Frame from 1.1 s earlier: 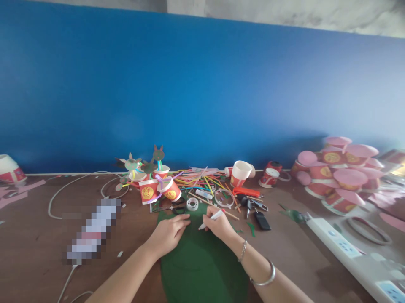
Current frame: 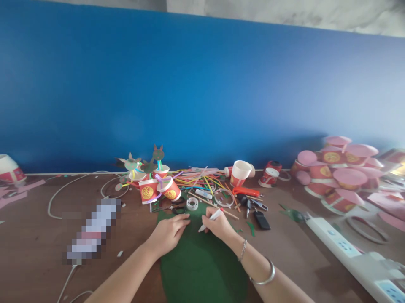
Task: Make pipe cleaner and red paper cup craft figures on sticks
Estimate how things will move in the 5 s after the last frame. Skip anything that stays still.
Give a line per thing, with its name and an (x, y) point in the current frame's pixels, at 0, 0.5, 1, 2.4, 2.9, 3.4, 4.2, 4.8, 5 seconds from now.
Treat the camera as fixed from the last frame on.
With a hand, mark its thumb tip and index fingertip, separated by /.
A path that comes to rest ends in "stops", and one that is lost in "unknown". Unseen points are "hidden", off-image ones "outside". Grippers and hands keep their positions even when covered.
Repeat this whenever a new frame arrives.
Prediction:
white marker with red end: (210, 221) (211, 220) (211, 220) (210, 220) (215, 215) stops

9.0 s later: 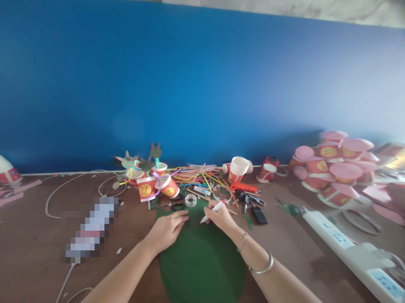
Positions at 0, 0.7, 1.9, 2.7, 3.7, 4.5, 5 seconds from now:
small red marker cap: hidden (169, 217) (168, 215) (168, 215) (168, 216) (168, 215) (169, 204)
left hand: (182, 222)/(190, 220) (176, 214)/(180, 214) (177, 212)/(180, 215) (176, 213)/(180, 215) (176, 213)/(180, 215) (177, 212)/(180, 214) (168, 199)/(171, 202)

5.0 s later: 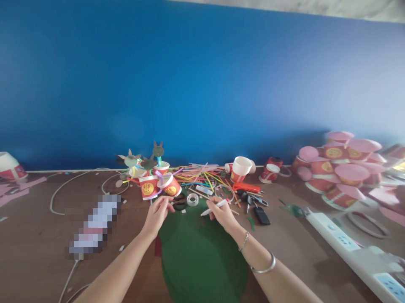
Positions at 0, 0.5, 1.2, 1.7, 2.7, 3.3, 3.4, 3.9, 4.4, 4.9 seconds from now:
white marker with red end: (215, 208) (207, 213) (204, 216) (205, 217) (207, 216) (207, 217) (206, 218) (205, 217) (212, 212) (211, 214)
right hand: (206, 200)/(212, 209) (198, 211)/(202, 216) (196, 214)/(200, 219) (195, 214)/(200, 219) (200, 215)/(204, 219) (198, 216)/(202, 220) (198, 216)/(202, 220) (196, 216)/(201, 220) (202, 208)/(207, 214) (201, 211)/(206, 217)

